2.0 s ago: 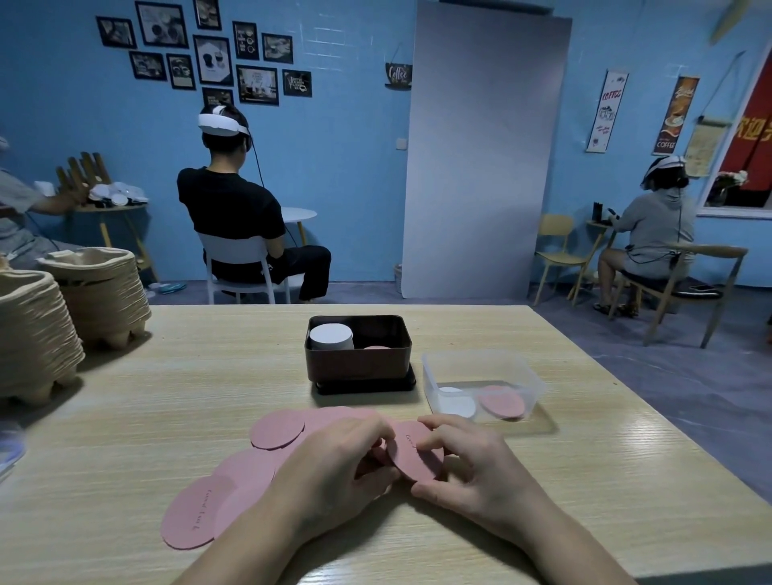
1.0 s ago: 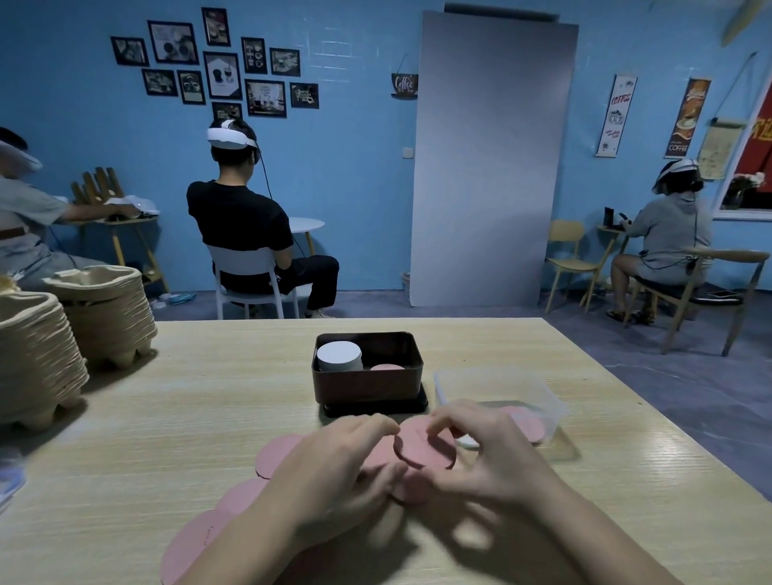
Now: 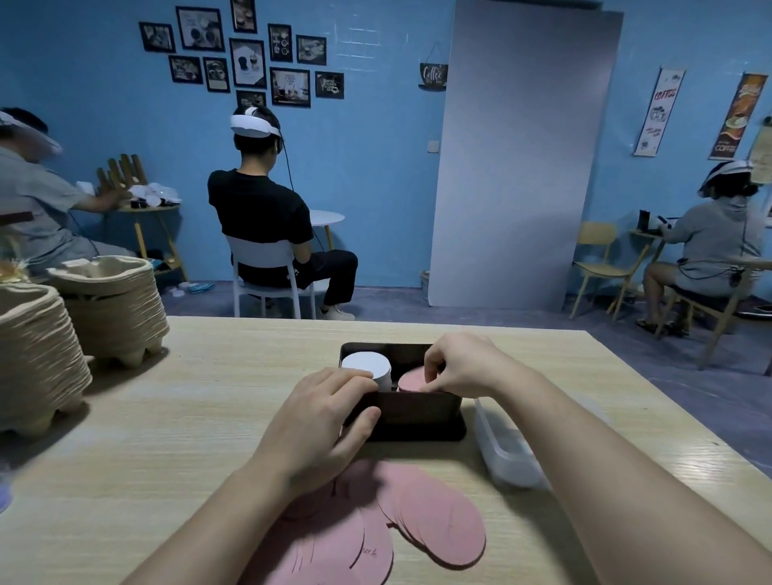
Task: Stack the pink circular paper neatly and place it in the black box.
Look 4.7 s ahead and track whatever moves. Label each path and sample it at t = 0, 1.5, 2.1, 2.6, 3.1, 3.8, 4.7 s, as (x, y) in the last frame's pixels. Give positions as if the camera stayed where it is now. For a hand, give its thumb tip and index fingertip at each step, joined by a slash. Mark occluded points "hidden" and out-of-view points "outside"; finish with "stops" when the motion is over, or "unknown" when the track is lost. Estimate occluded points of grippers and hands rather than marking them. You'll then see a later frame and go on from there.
stack of pink paper circles: (416, 380) (428, 393) stops
stack of pink paper circles: (451, 530) (451, 517) (462, 510) (465, 510) (444, 514) (446, 507) (448, 507)
left hand: (371, 408)/(375, 393) (429, 546)/(433, 489) (424, 542)/(427, 478) (408, 511)/(403, 471) (445, 564)/(424, 514) (434, 555)/(428, 494) (437, 557)/(428, 506)
right hand: (418, 385)/(433, 384) (450, 560)/(475, 529) (461, 550)/(479, 516) (466, 545)/(495, 531) (445, 564)/(461, 523) (448, 557)/(469, 524) (448, 560)/(460, 515)

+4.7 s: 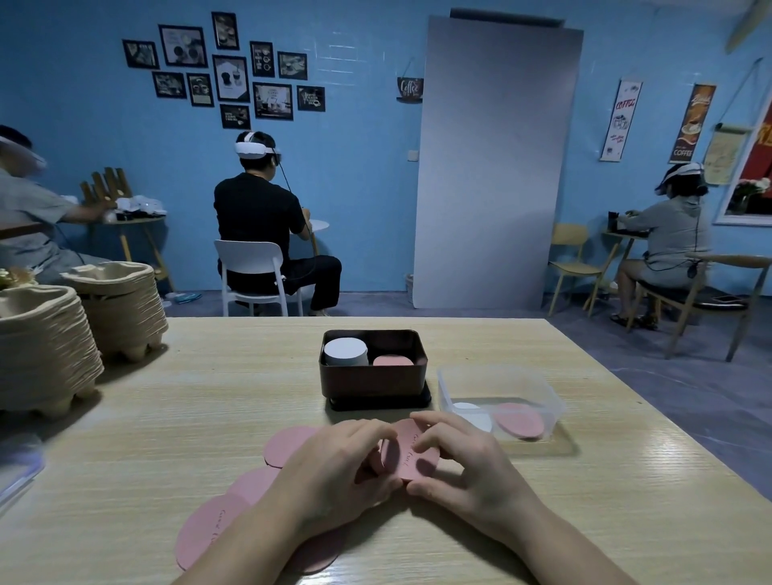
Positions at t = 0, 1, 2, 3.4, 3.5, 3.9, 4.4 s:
left hand: (400, 484)/(393, 448) (398, 482)/(397, 436) (377, 449)/(364, 424) (397, 472)/(397, 459) (399, 473)/(397, 461) (398, 478)/(398, 444) (395, 470)/(387, 432)
right hand: (407, 483)/(417, 452) (410, 480)/(417, 454) (418, 474)/(435, 462) (412, 485)/(430, 464) (412, 487)/(427, 465) (412, 488)/(427, 466) (417, 482)/(434, 458)

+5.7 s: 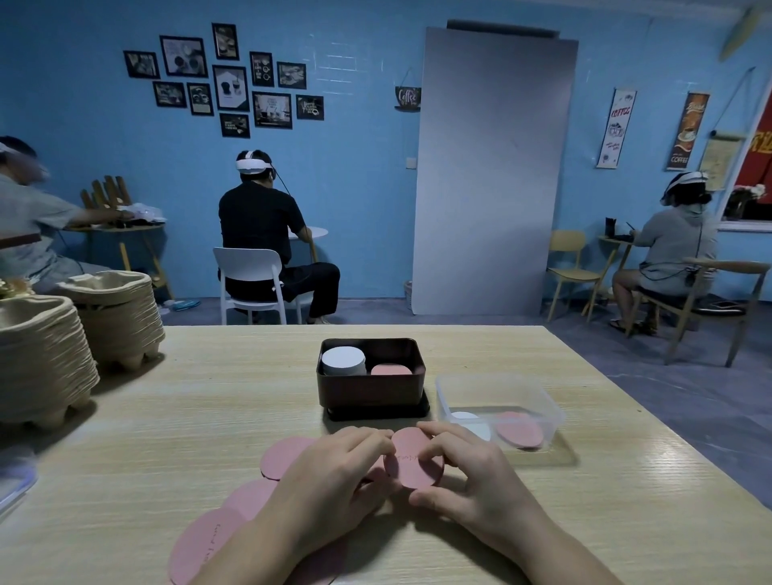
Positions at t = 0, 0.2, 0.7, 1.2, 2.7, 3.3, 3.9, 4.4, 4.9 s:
stack of pink paper circles: (414, 457) (414, 456) (410, 460) (410, 463) (385, 368) stops
left hand: (395, 476)/(388, 465) (396, 477)/(388, 465) (393, 491)/(391, 448) (396, 494)/(391, 450) (350, 396)/(354, 375) (344, 396)/(348, 377) (319, 453)/(324, 439) (330, 474)/(323, 457) (329, 439)/(317, 442)
right hand: (410, 499)/(428, 470) (410, 496)/(427, 467) (409, 498)/(427, 474) (407, 499)/(422, 471) (385, 372)/(403, 370) (405, 359)/(413, 366) (374, 473)/(370, 447) (369, 479)/(376, 452) (370, 476)/(377, 446)

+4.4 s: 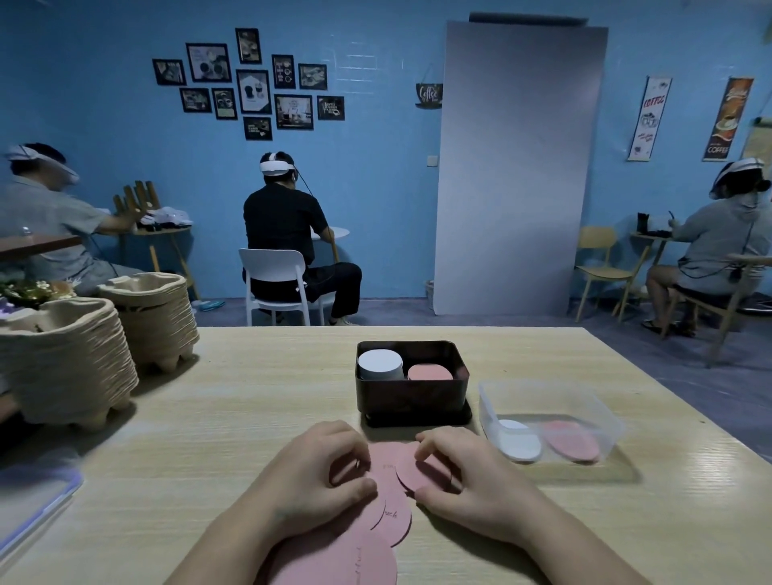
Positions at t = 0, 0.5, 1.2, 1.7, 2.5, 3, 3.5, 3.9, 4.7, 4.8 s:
stack of pink paper circles: (423, 470) (423, 466) (429, 464) (423, 463) (416, 457) (412, 463) (413, 463) (419, 456) (410, 460) (408, 459)
left hand: (375, 485)/(366, 467) (371, 448)/(359, 451) (373, 503)/(384, 448) (398, 489)/(392, 441) (404, 491)/(400, 430) (404, 492)/(400, 439) (401, 490)/(399, 436) (362, 474)/(363, 428) (405, 491)/(400, 430) (407, 490)/(402, 428)
right hand: (416, 492)/(422, 463) (418, 489)/(422, 457) (425, 485)/(426, 460) (411, 492)/(418, 448) (413, 494)/(423, 452) (411, 497)/(416, 463) (410, 496)/(422, 465) (416, 491)/(423, 450) (410, 493)/(419, 461) (411, 489)/(424, 465)

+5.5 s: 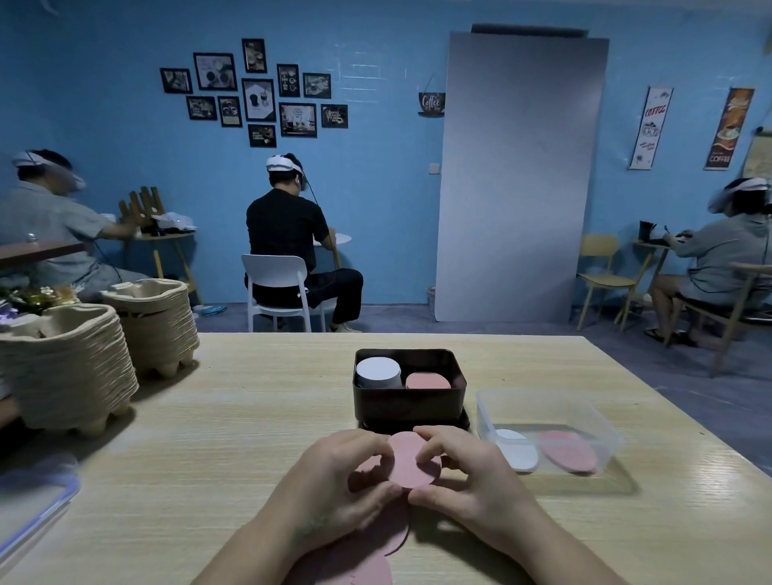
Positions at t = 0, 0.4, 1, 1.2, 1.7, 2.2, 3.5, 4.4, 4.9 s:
stack of pink paper circles: (410, 460) (410, 461) (413, 465) (420, 455) (430, 454) (429, 454) (428, 458) (413, 458) (411, 466)
left hand: (397, 487)/(389, 461) (400, 483)/(390, 469) (406, 494)/(394, 473) (392, 481)/(389, 447) (392, 488)/(395, 449) (401, 511)/(401, 446) (404, 488)/(395, 431) (405, 483)/(399, 443) (410, 492)/(396, 435)
right hand: (408, 495)/(427, 471) (411, 495)/(428, 476) (408, 498)/(418, 477) (414, 487)/(430, 470) (420, 480)/(439, 464) (421, 484)/(437, 464) (419, 488)/(433, 465) (412, 496)/(428, 471) (413, 496)/(428, 479)

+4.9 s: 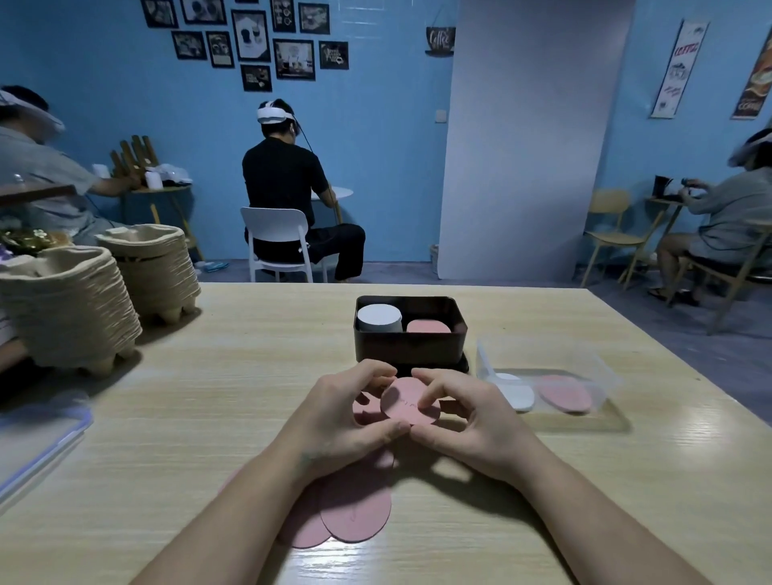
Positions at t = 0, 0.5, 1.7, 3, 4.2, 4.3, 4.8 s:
stack of pink paper circles: (410, 402) (409, 410) (432, 301) hidden (426, 320) stops
small pink paper circle: hidden hidden hidden (425, 318) (403, 395) stops
left hand: (409, 424)/(396, 374) (406, 431)/(398, 379) (389, 328)/(388, 314) (367, 353)/(374, 336) (358, 414)/(375, 386) (351, 419)/(384, 384) (375, 426)/(387, 362)
right hand: (412, 429)/(427, 413) (409, 438)/(421, 418) (429, 315)/(448, 311) (422, 325)/(431, 334) (407, 415)/(416, 399) stops

